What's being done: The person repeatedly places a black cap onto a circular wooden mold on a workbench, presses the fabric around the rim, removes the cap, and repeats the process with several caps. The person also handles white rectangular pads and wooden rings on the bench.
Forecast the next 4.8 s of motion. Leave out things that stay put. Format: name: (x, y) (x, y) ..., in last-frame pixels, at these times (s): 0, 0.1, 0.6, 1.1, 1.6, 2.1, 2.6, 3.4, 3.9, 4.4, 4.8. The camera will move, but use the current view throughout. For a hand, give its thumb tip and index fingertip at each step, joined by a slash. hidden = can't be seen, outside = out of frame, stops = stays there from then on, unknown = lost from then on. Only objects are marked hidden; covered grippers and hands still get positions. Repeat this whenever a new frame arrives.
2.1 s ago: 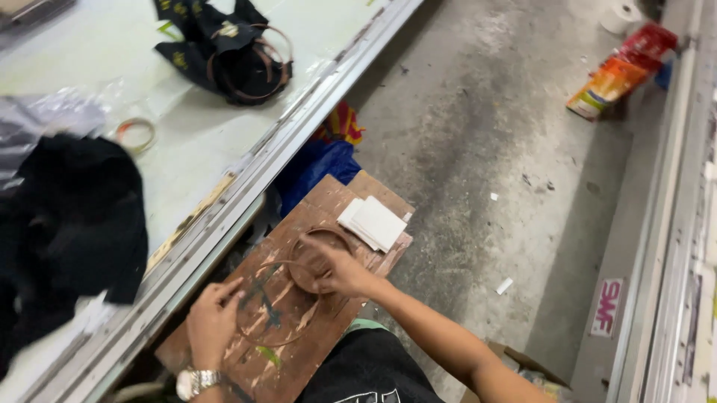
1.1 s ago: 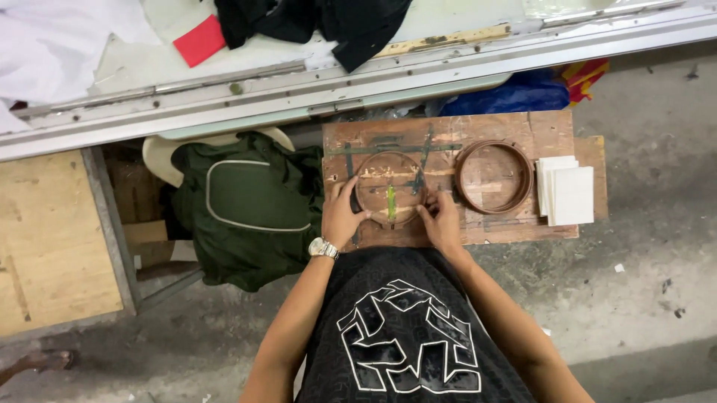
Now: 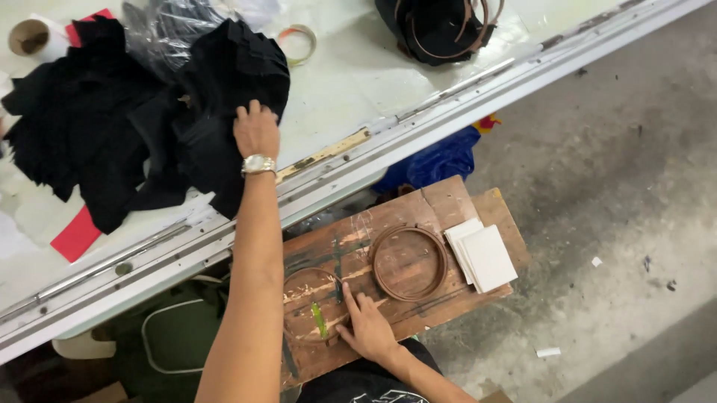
black cap fabric with yellow embroidery: (233, 118) (230, 113) (214, 132) (301, 338) (288, 343) (322, 351) (321, 335) (320, 333) (314, 335) (319, 329) (316, 323)
left hand: (274, 113)/(266, 115) (265, 107)/(264, 107) (201, 134)/(201, 162) (273, 378)/(251, 334) (246, 388)/(219, 390) (316, 328)/(316, 325) (307, 313)/(306, 312) (301, 314)/(292, 304) (290, 319)/(275, 301) (318, 323)/(312, 310) (293, 329)/(290, 320)
right hand: (335, 325)/(344, 283) (336, 324)/(344, 282) (336, 315)/(341, 287) (297, 379)/(298, 330) (315, 353)/(322, 326) (322, 336)/(336, 326) (319, 313)/(322, 306) (324, 302)/(333, 288) (316, 306)/(323, 277) (312, 316)/(313, 306) (334, 319)/(328, 313)

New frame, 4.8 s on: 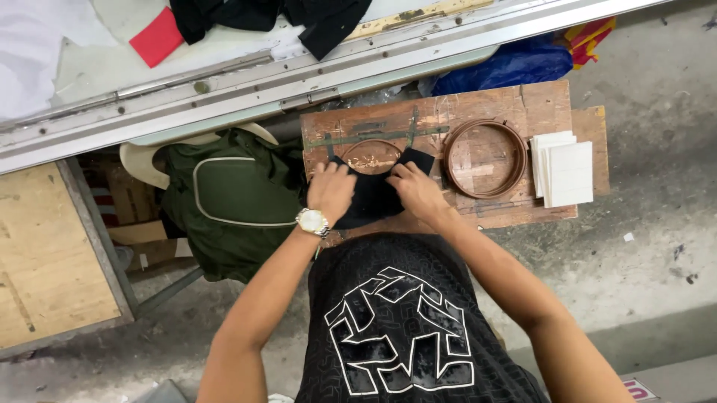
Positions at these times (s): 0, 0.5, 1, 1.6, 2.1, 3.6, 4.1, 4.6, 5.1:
brown wooden hoop ring with screw: (485, 158) (485, 158) (485, 158) (485, 158) (485, 158) (410, 162) (376, 177) stops
left hand: (352, 194)/(350, 185) (365, 200)/(364, 195) (372, 200)/(372, 191) (345, 194)/(346, 187) (374, 204)/(373, 202) (375, 215)/(378, 213) (377, 216)/(381, 213) (340, 185)/(339, 164) (340, 172)/(339, 153)
right hand: (396, 193)/(392, 185) (387, 203)/(387, 189) (385, 205)/(384, 189) (388, 210)/(387, 180) (386, 208)/(388, 180) (445, 166)/(449, 160) (403, 192)/(412, 155) (394, 207)/(408, 154) (411, 191)/(408, 152)

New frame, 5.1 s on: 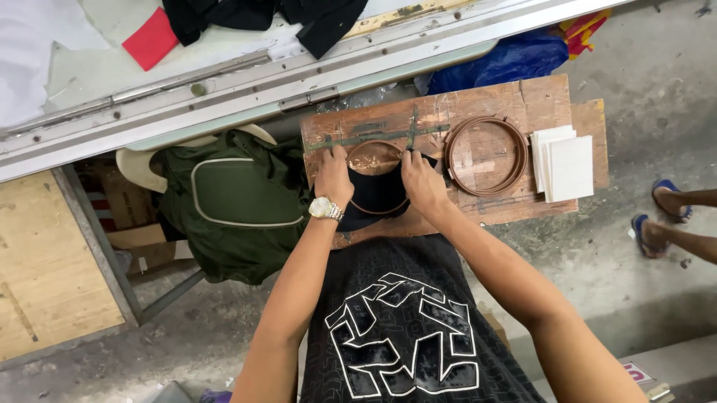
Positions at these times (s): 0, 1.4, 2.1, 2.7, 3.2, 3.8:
brown wooden hoop ring: (376, 175) (376, 176) (376, 181) outside hidden hidden
black cap fabric with yellow embroidery: (374, 195) (374, 196) (365, 188) outside hidden hidden
brown wooden hoop ring with screw: (376, 178) (376, 179) (374, 180) outside hidden hidden
left hand: (342, 176)/(340, 157) (370, 175)/(365, 175) (377, 220)/(385, 215) (439, 224)/(441, 215) (458, 166)/(444, 155) (454, 155)/(443, 155)
right hand: (413, 191)/(409, 153) (383, 178)/(389, 173) (394, 208)/(410, 196) outside (522, 154)/(528, 140) (519, 156)/(522, 145)

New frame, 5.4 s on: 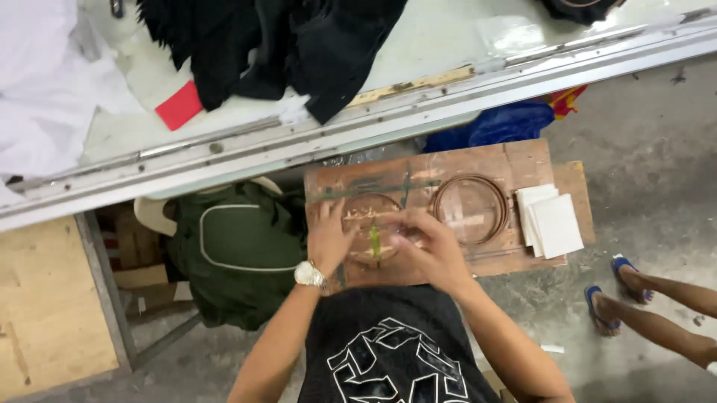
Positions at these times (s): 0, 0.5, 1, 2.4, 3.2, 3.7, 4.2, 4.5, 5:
black cap fabric with yellow embroidery: (342, 50) (355, 8) (355, 10) (323, 283) (340, 274) (357, 272) (360, 267) (363, 264) (364, 259)
left hand: (359, 225)/(342, 199) (374, 27)/(368, 16) (360, 25)/(355, 25) (310, 266)/(276, 245) (337, 266)/(335, 263) (367, 245)/(362, 241) (369, 239)/(365, 237) (368, 233)/(365, 232) (367, 228)/(364, 228)

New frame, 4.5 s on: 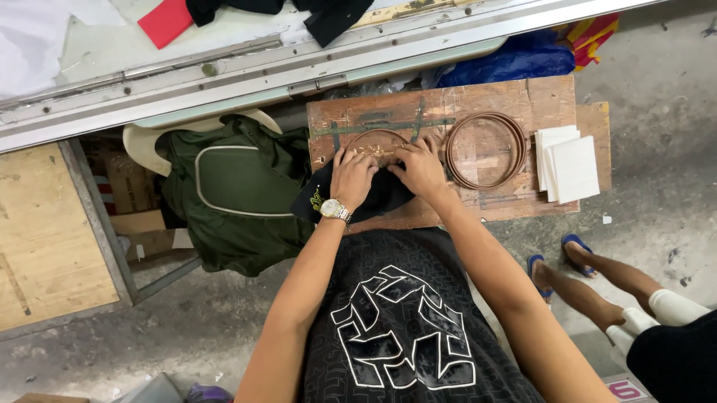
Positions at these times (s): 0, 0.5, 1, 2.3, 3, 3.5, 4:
left hand: (378, 169)/(374, 168) (376, 163)/(374, 163) (374, 185)/(375, 179) (383, 180)/(376, 168) (384, 190)/(380, 175) (377, 187)/(377, 170) (377, 196)/(375, 176)
right hand: (391, 168)/(397, 163) (390, 163)/(397, 159) (391, 185)/(391, 177) (411, 146)/(418, 133) (392, 194)/(393, 179) (391, 192)/(392, 177) (395, 198)/(394, 170)

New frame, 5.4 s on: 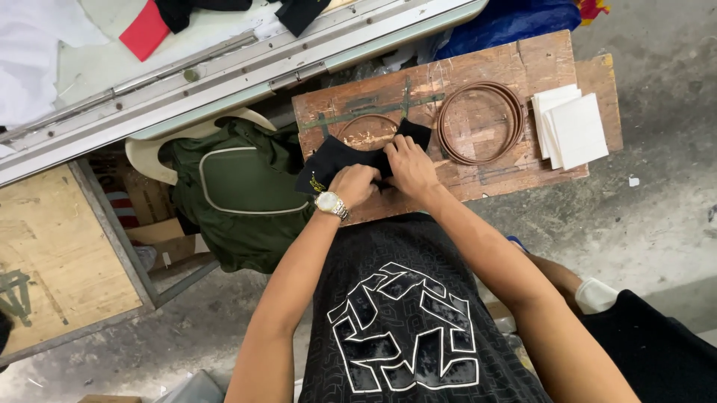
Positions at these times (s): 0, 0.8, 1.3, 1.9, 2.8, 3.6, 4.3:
brown wooden hoop ring with screw: (479, 123) (480, 120) (374, 140) (370, 146) (372, 151) stops
left hand: (376, 188)/(375, 182) (378, 189)/(378, 184) (377, 191)/(380, 185) (379, 189)/(379, 185) (354, 171)/(338, 129) (352, 141)/(352, 122) (354, 139)/(353, 138)
right hand: (390, 182)/(391, 153) (514, 116)/(520, 108) (413, 134)/(416, 127) (390, 184)/(399, 121) (410, 142)/(397, 119) (405, 135)/(389, 116) (395, 135)/(386, 120)

